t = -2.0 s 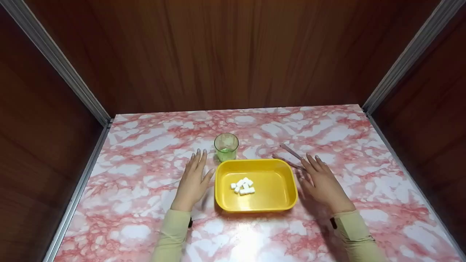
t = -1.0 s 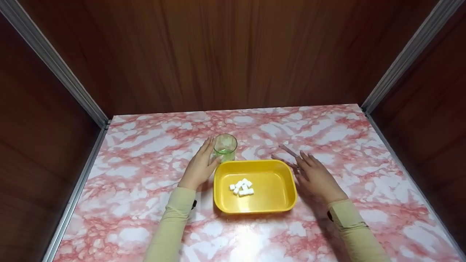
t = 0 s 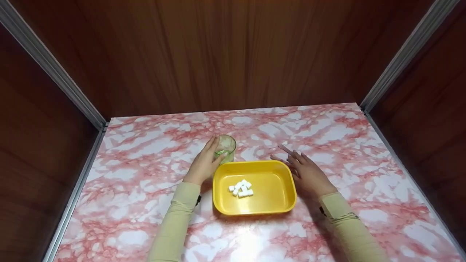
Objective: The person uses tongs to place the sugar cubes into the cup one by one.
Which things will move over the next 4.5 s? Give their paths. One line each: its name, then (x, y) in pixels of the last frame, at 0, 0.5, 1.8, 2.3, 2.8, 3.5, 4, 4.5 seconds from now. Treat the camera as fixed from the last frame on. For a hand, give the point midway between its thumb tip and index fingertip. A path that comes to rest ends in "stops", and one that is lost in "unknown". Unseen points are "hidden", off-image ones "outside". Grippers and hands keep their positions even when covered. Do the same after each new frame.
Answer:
pink plastic tongs: (289, 156) (289, 156) (289, 156) (288, 154) (291, 156) (297, 158) (313, 151) (307, 151)
right hand: (291, 161) (287, 159) (287, 152) (288, 152) (294, 155) (300, 155) (314, 150) (311, 148)

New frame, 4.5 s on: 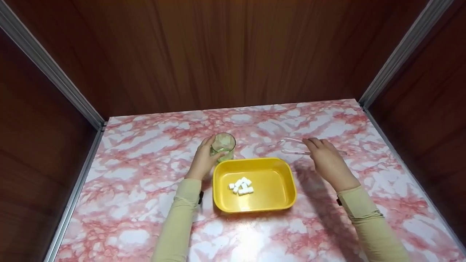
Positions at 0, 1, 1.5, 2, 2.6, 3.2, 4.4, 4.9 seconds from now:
pink plastic tongs: (307, 147) (289, 156) (279, 165) (273, 170) (271, 176) stops
right hand: (311, 144) (291, 153) (279, 162) (274, 168) (270, 174) stops

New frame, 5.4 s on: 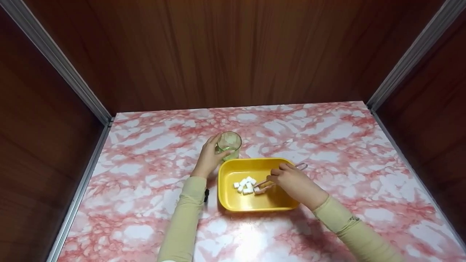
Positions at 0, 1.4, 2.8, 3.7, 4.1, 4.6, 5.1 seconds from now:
pink plastic tongs: (278, 178) (275, 141) (259, 137) (259, 139) (259, 139) (264, 138) (269, 145)
white sugar cube: (257, 189) (249, 150) (235, 142) hidden hidden hidden hidden
right hand: (277, 177) (272, 141) (256, 135) (257, 136) (258, 136) (262, 135) (268, 141)

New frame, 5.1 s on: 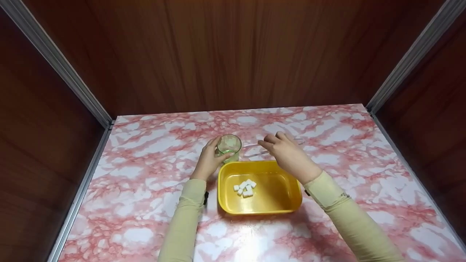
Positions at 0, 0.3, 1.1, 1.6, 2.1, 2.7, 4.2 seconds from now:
pink plastic tongs: (269, 148) (273, 152) (275, 163) (275, 172) stops
right hand: (267, 143) (272, 148) (276, 161) (275, 171) (274, 173) stops

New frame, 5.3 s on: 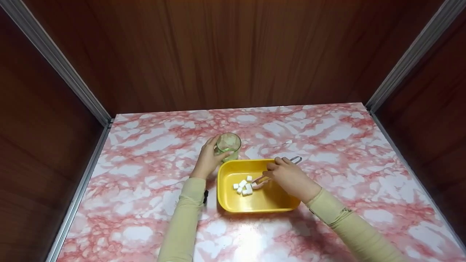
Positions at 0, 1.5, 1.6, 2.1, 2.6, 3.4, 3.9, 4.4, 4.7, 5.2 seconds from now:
pink plastic tongs: (275, 172) (278, 166) (278, 166) (277, 159) (275, 150) (267, 139) (262, 137) stops
white sugar cube: (254, 185) (256, 179) (256, 178) (252, 171) (249, 161) (241, 147) (236, 144) (236, 143) (236, 143) hidden
right hand: (274, 173) (277, 167) (277, 166) (274, 160) (273, 149) (263, 137) (258, 135) stops

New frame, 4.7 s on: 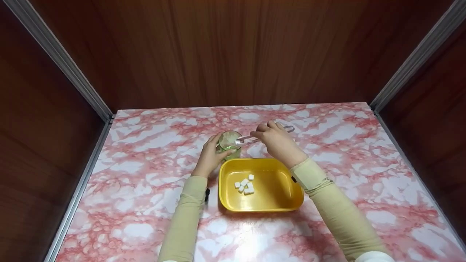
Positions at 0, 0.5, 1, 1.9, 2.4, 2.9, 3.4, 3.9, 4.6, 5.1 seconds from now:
pink plastic tongs: (264, 135) (264, 136) (264, 136) (268, 143) (274, 150) (274, 158) (275, 166) (274, 179) stops
right hand: (261, 134) (261, 134) (261, 134) (266, 140) (273, 147) (273, 153) (273, 164) (274, 177) stops

